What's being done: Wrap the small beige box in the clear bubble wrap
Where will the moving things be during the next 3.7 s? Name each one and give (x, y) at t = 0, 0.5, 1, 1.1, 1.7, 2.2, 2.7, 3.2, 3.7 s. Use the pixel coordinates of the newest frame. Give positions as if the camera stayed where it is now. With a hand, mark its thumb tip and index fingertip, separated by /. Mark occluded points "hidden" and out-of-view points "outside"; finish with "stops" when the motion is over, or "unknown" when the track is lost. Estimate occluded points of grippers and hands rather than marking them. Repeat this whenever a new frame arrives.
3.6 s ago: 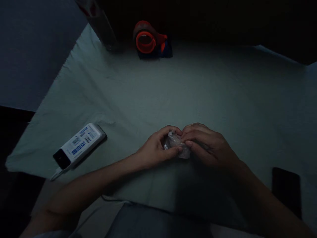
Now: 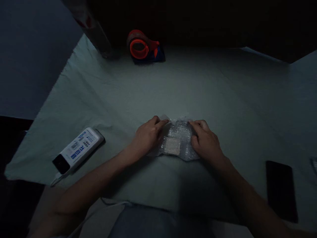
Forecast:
small beige box: (172, 146) (172, 146) (172, 146) (172, 146) (184, 148) (213, 153) (175, 145) stops
clear bubble wrap sheet: (175, 139) (175, 134) (174, 141) (173, 142) (170, 140) (172, 139) (174, 137) (175, 136) (175, 130)
left hand: (161, 130)/(168, 121) (158, 132)/(162, 126) (161, 173)/(160, 175) (168, 180)/(168, 179) (178, 187)/(186, 181) (178, 182)/(188, 176) (182, 183)/(189, 176) (167, 174)/(176, 166) (164, 142)/(165, 144)
right hand: (195, 135)/(187, 121) (198, 136)/(192, 124) (184, 174)/(189, 182) (185, 166)/(184, 168) (187, 154)/(186, 139) (215, 159)/(217, 145) (178, 150)/(172, 136) (183, 176)/(180, 162) (195, 145)/(193, 149)

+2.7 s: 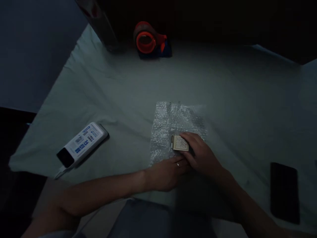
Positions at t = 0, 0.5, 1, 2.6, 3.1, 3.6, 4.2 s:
clear bubble wrap sheet: (178, 136) (180, 134) (181, 128) (181, 126) (176, 126) (189, 127) (192, 128)
left hand: (186, 181)/(192, 175) (171, 171)/(180, 164) (170, 140)/(171, 142) (157, 131)/(155, 130) (161, 137)/(154, 141) (176, 138)/(162, 114) (176, 140)/(178, 125)
right hand: (182, 149)/(178, 134) (187, 175)/(185, 160) (201, 144)/(199, 148) (179, 149)/(171, 141) (180, 149)/(171, 140) (181, 151)/(174, 143) (188, 149)/(181, 143)

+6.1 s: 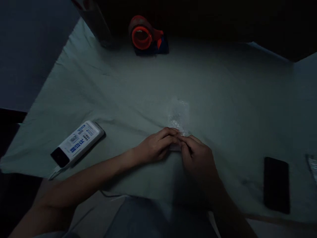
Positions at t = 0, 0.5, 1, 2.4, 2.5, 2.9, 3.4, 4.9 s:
small beige box: (178, 139) (178, 139) (178, 139) (178, 139) (178, 137) (179, 131) stops
left hand: (171, 144)/(180, 144) (175, 138)/(180, 125) (176, 130)/(185, 118) (176, 126)/(178, 120) (178, 138)/(184, 128) (179, 139)/(177, 121) (177, 138)/(177, 122) (175, 118)/(178, 114)
right hand: (184, 143)/(176, 139) (182, 145)/(178, 145) (181, 145)/(178, 144) (183, 144)/(177, 139) (183, 144)/(177, 138) (182, 126)/(176, 125) (176, 136)/(175, 118) (185, 134)/(180, 127)

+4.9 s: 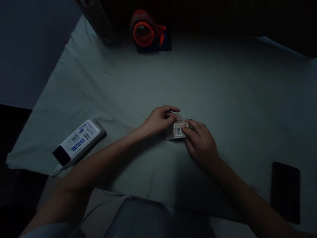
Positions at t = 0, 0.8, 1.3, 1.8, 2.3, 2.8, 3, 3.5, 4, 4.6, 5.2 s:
small beige box: (181, 130) (180, 137) (181, 142) (179, 145) (180, 158) (180, 158) (180, 158) (180, 158) (179, 156) (224, 154) (211, 149)
clear bubble wrap sheet: (178, 127) (179, 136) (182, 140) (177, 131) (180, 136) (180, 144) (181, 142) (182, 140) (179, 142) (174, 140) (172, 139)
left hand: (177, 118)/(180, 114) (181, 141)/(186, 120) (179, 134)/(181, 136) (175, 100)/(178, 104) (172, 139)/(171, 140) (152, 156)/(158, 139) (165, 157)/(177, 147) (156, 152)/(162, 149) (173, 189)/(176, 186) (171, 180)/(183, 175) (175, 183)/(183, 179)
right hand: (187, 135)/(182, 128) (186, 144)/(186, 130) (186, 146)/(182, 137) (181, 155)/(180, 148) (198, 138)/(194, 130) (212, 165)/(211, 153) (196, 150)/(200, 133) (204, 143)/(205, 128) (182, 162)/(180, 147) (223, 161)/(232, 145) (211, 157)/(217, 150)

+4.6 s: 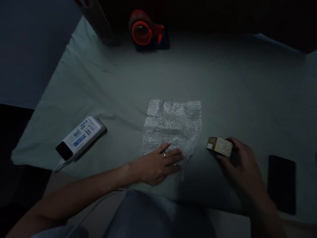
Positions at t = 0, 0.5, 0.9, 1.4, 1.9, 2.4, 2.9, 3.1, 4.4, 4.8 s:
small beige box: (220, 146) (206, 140) (175, 141) (174, 139) stops
clear bubble wrap sheet: (172, 135) (171, 135) (176, 132) (175, 131) (175, 132) (177, 125) (177, 123) (177, 123) (179, 124) (185, 124)
left hand: (169, 173)/(182, 169) (173, 176)/(182, 173) (176, 176)/(182, 171) (167, 179)/(181, 170) (166, 160)/(166, 161) (168, 135)/(165, 138) (170, 133)/(166, 135) (167, 132)/(162, 134) (164, 137)/(160, 139) (174, 139)/(180, 139)
right hand: (220, 155)/(229, 138) (208, 149)/(213, 142) (181, 147)/(179, 143) (181, 147)/(178, 141) (191, 165)/(185, 165) (190, 139)/(191, 144) (177, 150)/(172, 145) (175, 147)/(170, 143) (175, 148)/(168, 141) (183, 155)/(173, 148)

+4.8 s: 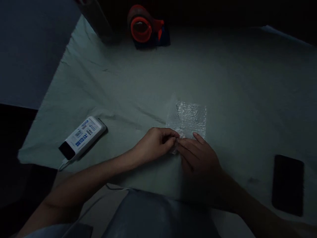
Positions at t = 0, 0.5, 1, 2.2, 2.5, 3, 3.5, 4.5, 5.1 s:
clear bubble wrap sheet: (186, 124) (187, 123) (187, 125) (187, 127) (187, 126) (180, 123) (178, 123) stops
left hand: (175, 139)/(181, 138) (176, 147)/(183, 143) (172, 149)/(179, 144) (176, 153)/(181, 149) (177, 154)/(180, 151) (177, 152)/(178, 152) (170, 158)/(180, 148) (175, 147)/(183, 146) (177, 148)/(184, 146)
right hand: (185, 155)/(174, 148) (188, 153)/(179, 148) (189, 151)/(180, 147) (199, 145)/(200, 150) (199, 145)/(201, 149) (185, 140)/(186, 135) (185, 145)/(178, 131) (200, 128)/(194, 120) (183, 115)/(179, 115)

